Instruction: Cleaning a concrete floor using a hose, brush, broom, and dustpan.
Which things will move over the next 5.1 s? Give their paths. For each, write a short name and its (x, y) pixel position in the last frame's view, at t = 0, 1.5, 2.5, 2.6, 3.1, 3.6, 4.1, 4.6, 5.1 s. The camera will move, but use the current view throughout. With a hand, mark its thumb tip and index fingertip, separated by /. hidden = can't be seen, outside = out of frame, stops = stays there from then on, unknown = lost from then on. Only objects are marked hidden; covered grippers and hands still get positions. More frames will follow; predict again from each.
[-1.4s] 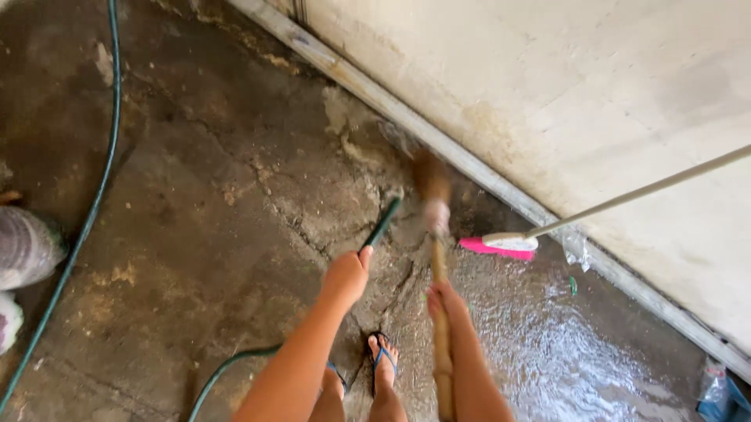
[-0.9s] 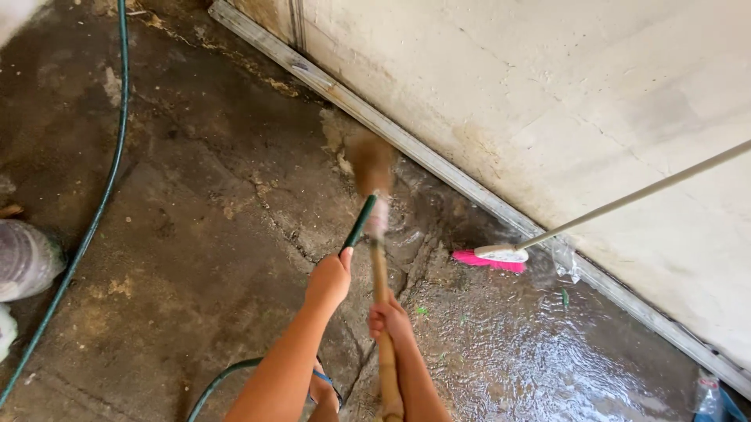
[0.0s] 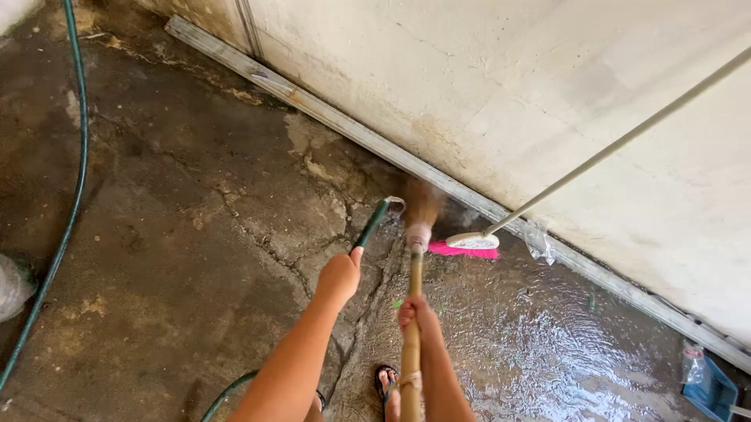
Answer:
green garden hose: (371, 226) (293, 220) (338, 205) (334, 197) (350, 175) (393, 169) (406, 168) (408, 171) (413, 173)
stick broom with bamboo handle: (415, 264) (280, 206) (395, 236) (387, 222) (392, 137) (430, 89) (442, 92) (430, 86) (439, 91)
left hand: (358, 249)/(352, 277) (287, 244)/(291, 267) (328, 227)/(321, 261) (324, 221)/(318, 254) (347, 206)/(347, 234) (386, 195)/(384, 221) (397, 197)/(392, 221) (401, 198)/(398, 222) (407, 204)/(404, 226)
right hand: (407, 297)/(410, 301) (300, 233)/(298, 234) (405, 232)/(404, 235) (406, 217)/(401, 221) (425, 105)/(406, 114) (476, 46)/(449, 67) (480, 68)/(475, 68) (439, 40)/(446, 41) (450, 113)/(447, 107)

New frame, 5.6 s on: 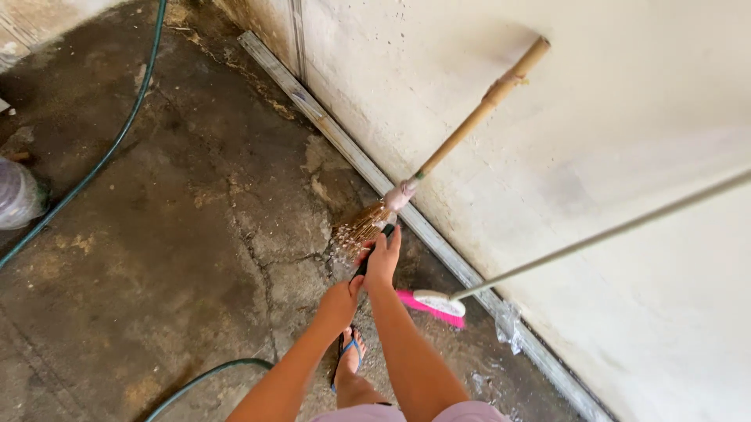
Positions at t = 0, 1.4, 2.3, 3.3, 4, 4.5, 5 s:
green garden hose: (366, 263) (435, 350) (425, 380) outside outside outside outside
left hand: (360, 278)/(353, 296) (430, 388)/(419, 387) (402, 412)/(390, 421) outside outside outside outside
right hand: (381, 236)/(394, 225) (427, 348)/(427, 333) (418, 375)/(421, 363) outside outside outside outside

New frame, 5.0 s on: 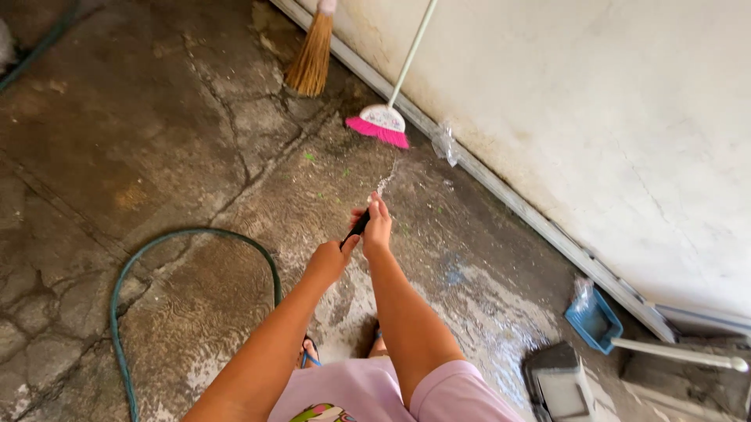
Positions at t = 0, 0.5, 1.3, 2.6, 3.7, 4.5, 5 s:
green garden hose: (358, 227) (348, 167) (351, 112) (365, 56) (433, 136) (459, 163) (457, 183)
pink-bristled broom with white handle: (381, 120) (381, 120) (381, 120) (361, 101) (399, 124) (449, 143) (409, 151)
left hand: (356, 237)/(344, 258) (345, 185)/(341, 205) (348, 124)/(345, 147) (368, 65)/(369, 90) (432, 143)/(425, 162) (460, 170)/(449, 189) (459, 191)/(449, 209)
right hand: (372, 203)/(372, 193) (360, 134)/(349, 134) (357, 91)/(347, 83) (389, 25)/(393, 22) (482, 146)/(470, 138) (523, 181)/(525, 189) (514, 199)/(504, 193)

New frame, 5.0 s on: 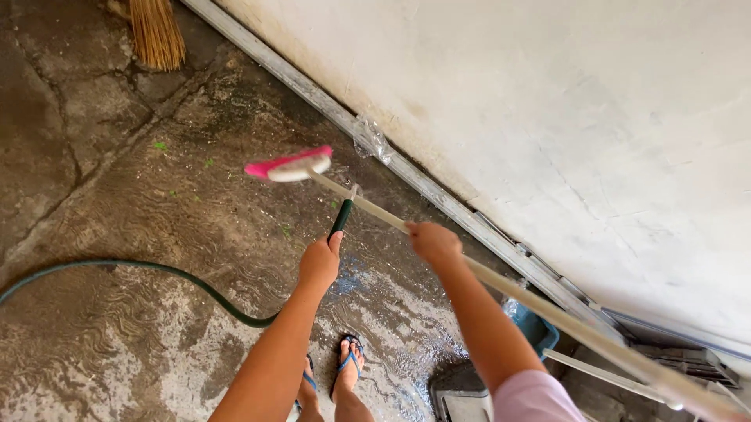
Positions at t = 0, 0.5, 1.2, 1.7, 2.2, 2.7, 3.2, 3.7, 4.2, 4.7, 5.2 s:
green garden hose: (340, 218) (362, 235) (404, 264) (452, 280) (400, 239) (414, 228) (418, 234) (448, 260) (464, 292) (522, 324) (533, 342)
pink-bristled broom with white handle: (298, 168) (393, 224) (342, 171) (421, 242) (337, 110) (379, 158) (381, 136) (405, 177) (418, 214) (463, 226) (491, 273)
crumpled clear plastic bag: (371, 140) (371, 140) (371, 140) (371, 140) (371, 140) (404, 173) (411, 162) (425, 213) (425, 230) (494, 264) (501, 283)
left hand: (337, 232)/(332, 250) (358, 245)/(353, 265) (397, 274)/(380, 295) (448, 291)/(435, 312) (399, 253)/(395, 274) (413, 241)/(408, 262) (417, 246)/(412, 270) (445, 272)/(437, 296) (464, 305)/(447, 320) (519, 337)/(500, 349) (532, 353)/(509, 362)
right hand: (415, 236)/(407, 226) (501, 277)/(489, 260) (432, 256)/(424, 243) (547, 332)/(537, 317) (438, 215)/(435, 206) (493, 257)/(493, 246) (475, 227)/(473, 216) (524, 279)/(521, 272) (519, 319)/(512, 306) (581, 343)/(577, 334) (632, 365)/(635, 372)

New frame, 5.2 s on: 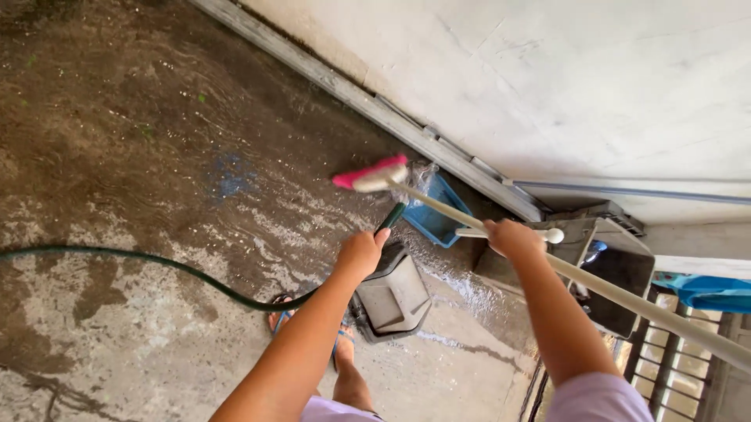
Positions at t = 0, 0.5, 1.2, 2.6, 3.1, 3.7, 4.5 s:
green garden hose: (390, 219) (405, 220) (358, 169) (369, 87) (442, 150) (478, 203) (489, 216)
pink-bristled broom with white handle: (379, 177) (374, 144) (303, 140) (277, 151) stops
crumpled clear plastic bag: (405, 193) (416, 211) stops
left hand: (385, 228)/(373, 244) (401, 231)/(387, 248) (358, 181)/(354, 207) (364, 100)/(359, 130) (441, 169)/(426, 189) (479, 220)/(463, 237) (487, 236)/(472, 252)
right hand: (488, 224)/(497, 233) (516, 222)/(513, 216) (434, 131)/(431, 129) (377, 54)/(369, 47) (441, 101)/(431, 89) (477, 154)/(463, 142) (485, 179)/(479, 171)

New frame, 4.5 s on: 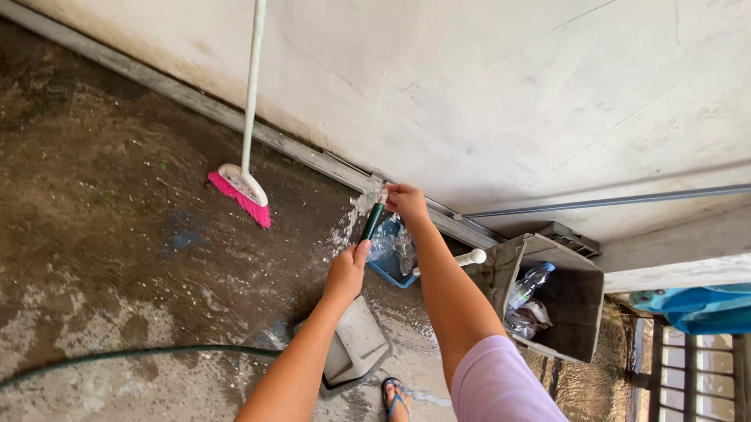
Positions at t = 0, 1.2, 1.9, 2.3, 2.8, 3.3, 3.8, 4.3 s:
green garden hose: (371, 223) (383, 265) (336, 260) (325, 261) (298, 277) (304, 276) (311, 276) (312, 273)
blue dustpan with white handle: (393, 254) (394, 269) (359, 232) (360, 211) (374, 196) (367, 185) (364, 183) (362, 163)
crumpled clear plastic bag: (383, 243) (369, 261) (339, 236) (333, 219) (344, 202) (339, 194) (335, 193) (335, 176)
crumpled clear plastic wrapper: (405, 250) (404, 271) (372, 244) (371, 224) (389, 202) (384, 189) (380, 183) (380, 163)
left hand: (366, 241)/(363, 262) (385, 282)/(377, 296) (340, 277)/(335, 296) (328, 277)/(322, 295) (303, 290)/(303, 313) (309, 291)/(305, 311) (313, 292)/(311, 313) (316, 289)/(312, 308)
right hand: (393, 196)/(388, 189) (451, 285)/(451, 290) (419, 251)/(422, 255) (416, 240)/(420, 244) (419, 240)/(420, 240) (414, 235)/(416, 235) (407, 237)/(410, 239) (409, 228)/(411, 231)

